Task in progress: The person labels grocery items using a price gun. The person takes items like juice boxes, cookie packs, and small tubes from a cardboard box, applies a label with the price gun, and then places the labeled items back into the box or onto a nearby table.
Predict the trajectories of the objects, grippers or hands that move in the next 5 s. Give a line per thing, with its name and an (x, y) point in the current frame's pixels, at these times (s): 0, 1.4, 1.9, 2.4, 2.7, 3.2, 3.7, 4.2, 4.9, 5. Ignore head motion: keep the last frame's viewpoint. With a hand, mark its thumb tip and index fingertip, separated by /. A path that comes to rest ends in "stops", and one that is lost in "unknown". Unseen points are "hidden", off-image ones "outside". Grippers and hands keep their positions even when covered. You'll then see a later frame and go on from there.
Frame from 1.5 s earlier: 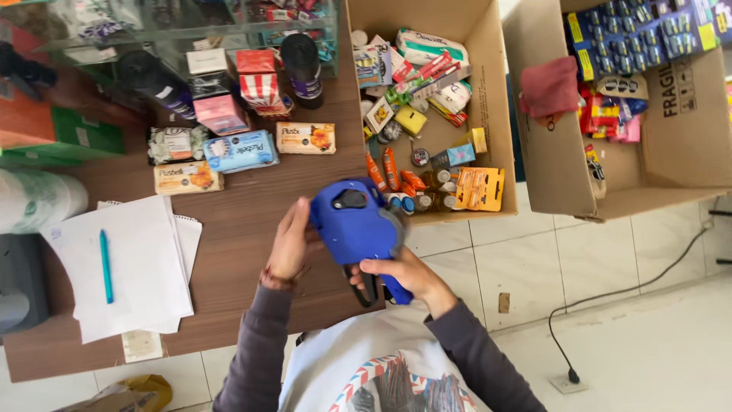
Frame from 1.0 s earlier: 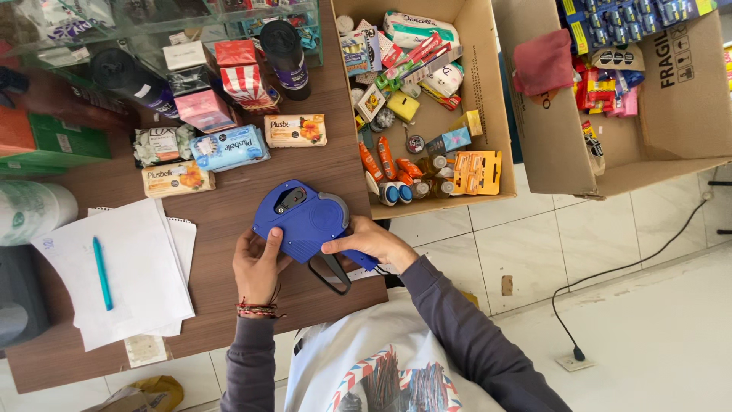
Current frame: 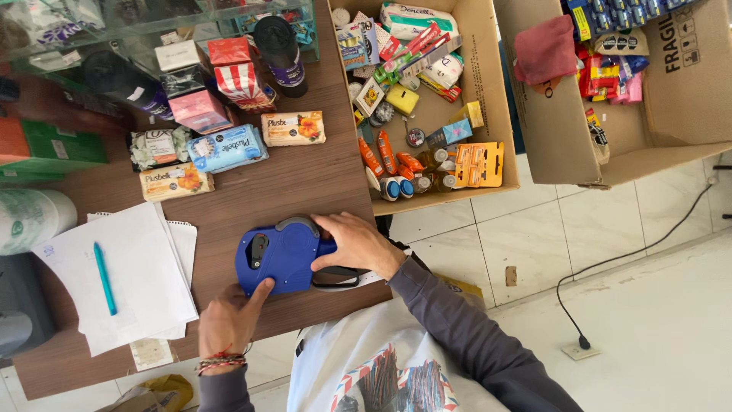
blue price gun: (284, 256) (286, 233) stops
orange tube pack: (369, 157) (369, 157) (369, 157) (369, 157) (369, 157) (365, 160) (362, 152) (368, 147) (382, 151) (385, 154)
pair of orange tube packs: (408, 166) (408, 166) (401, 163) (402, 180) (403, 178) (402, 165) (393, 121) (393, 126) (395, 138) (396, 136)
left hand: (272, 280)/(254, 309) (391, 174)/(391, 173) (371, 185)/(366, 189) (377, 197)/(372, 203) (375, 201)/(371, 207) (386, 186)/(379, 195) (377, 165)/(360, 169) (374, 161)/(369, 165) (377, 170)/(371, 161) (374, 167)/(367, 159)
right hand: (311, 271)/(311, 217) (390, 175)/(395, 164) (393, 164)/(394, 165) (386, 180)/(389, 177) (387, 183)/(389, 178) (388, 177)/(402, 173) (391, 174)/(397, 157) (380, 165)/(390, 166) (376, 175)/(378, 179) (369, 170)/(371, 175)

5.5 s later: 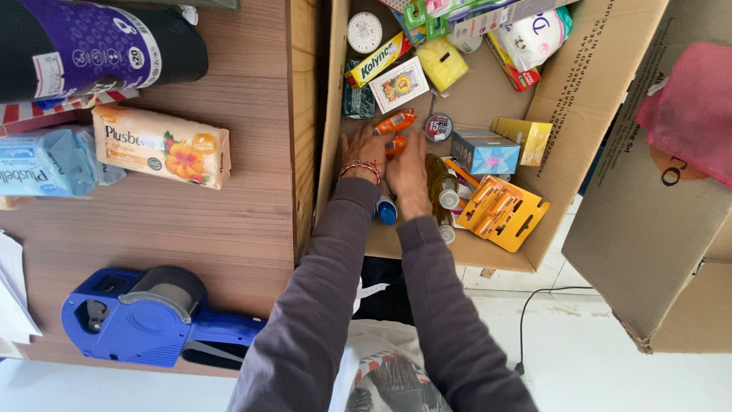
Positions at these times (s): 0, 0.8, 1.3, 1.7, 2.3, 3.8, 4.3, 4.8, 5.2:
green and yellow sponge pack: (358, 101) (358, 101) (358, 101) (358, 101) (358, 101) (361, 99) (364, 105) (384, 127) (397, 132)
white playing card box: (399, 86) (399, 86) (399, 86) (399, 86) (399, 86) (399, 86) (398, 70) (407, 95) (429, 105)
orange tube pack: (395, 144) (382, 155) (377, 155) (373, 154) (396, 153) stops
orange tube pack: (395, 121) (385, 122) (382, 135) (373, 142) (394, 141) stops
left hand: (381, 149)/(394, 136) (371, 159)/(366, 147) (376, 165)/(376, 131) (383, 165)/(383, 138) (444, 158)/(445, 164) (394, 100)/(379, 99) (381, 115)/(359, 100) (390, 100)/(368, 110) (406, 124)/(390, 129)
right hand: (397, 161)/(409, 125) (393, 136)/(417, 99) (392, 144)/(401, 142) (400, 160)/(398, 147) (525, 149)/(539, 124) (429, 121)/(442, 87) (387, 71)/(402, 95) (398, 92)/(422, 94) (417, 101)/(432, 95)

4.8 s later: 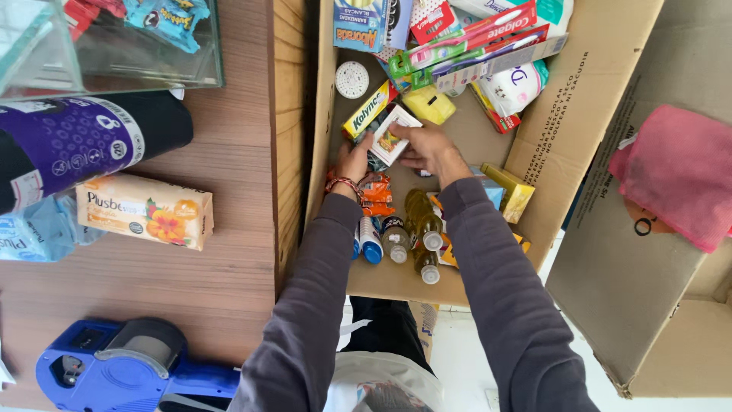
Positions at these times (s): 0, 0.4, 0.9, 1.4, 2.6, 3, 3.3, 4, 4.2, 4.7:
blue price gun: (118, 368) (118, 368) (118, 368) (118, 368) (118, 368) (118, 368) (118, 368) (118, 368) (133, 359) (72, 403)
green and yellow sponge pack: (373, 158) (386, 162) (395, 144) (419, 150) (319, 285) (156, 366) (133, 343) (162, 303) stops
white playing card box: (393, 135) (414, 142) (459, 144) (470, 135) stops
left hand: (378, 133)/(358, 140) (395, 155)/(379, 159) (389, 135)/(385, 125) (426, 137)/(406, 141) (267, 337)/(269, 322) (155, 355)/(171, 340) outside/(41, 334) (67, 409)/(95, 400) (109, 403)/(139, 382) outside/(95, 337)
right hand: (387, 124)/(411, 125) (405, 134)/(421, 126) (449, 140)/(463, 120) (400, 161)/(426, 119) (324, 303)/(341, 240) outside/(126, 341) (134, 383)/(90, 333) (182, 380)/(216, 323) (152, 386)/(203, 309) outside/(105, 411)

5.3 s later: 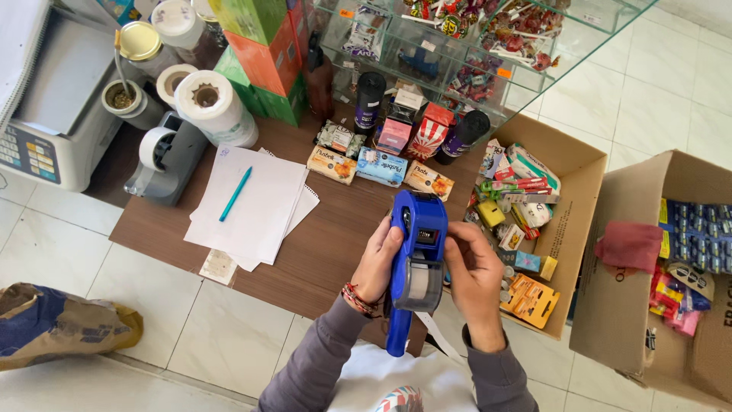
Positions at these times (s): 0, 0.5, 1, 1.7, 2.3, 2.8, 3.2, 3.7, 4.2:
left hand: (408, 225)/(415, 214) (406, 236)/(418, 218) (403, 234)/(416, 214) (404, 230)/(414, 219) (390, 222)/(408, 222) (397, 223)/(411, 220) stops
right hand: (448, 238)/(441, 224) (448, 253)/(450, 242) (445, 251)/(447, 238) (442, 239)/(442, 227) (438, 233)/(438, 224) (437, 235)/(440, 226) (434, 240)/(440, 227) (434, 238)/(438, 226) (435, 230)/(433, 237)

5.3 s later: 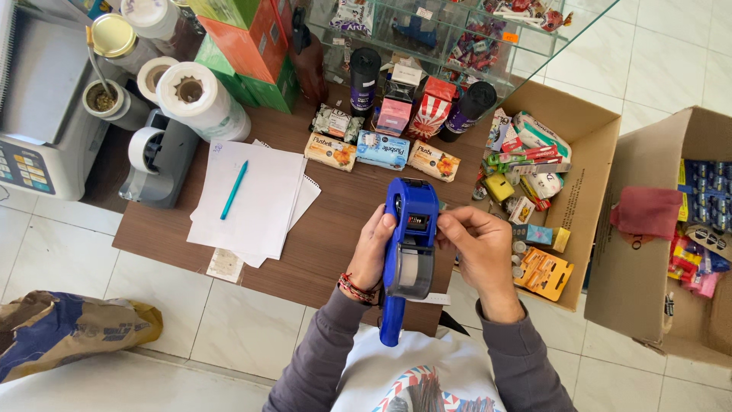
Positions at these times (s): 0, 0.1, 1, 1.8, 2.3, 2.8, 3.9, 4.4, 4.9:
left hand: (397, 214)/(414, 205) (396, 213)/(414, 206) (393, 215)/(411, 204) (394, 214)/(410, 206) (394, 213)/(408, 206) (394, 216)/(410, 206) (388, 218)/(403, 204) (393, 220)/(405, 204) (381, 215)/(403, 206)

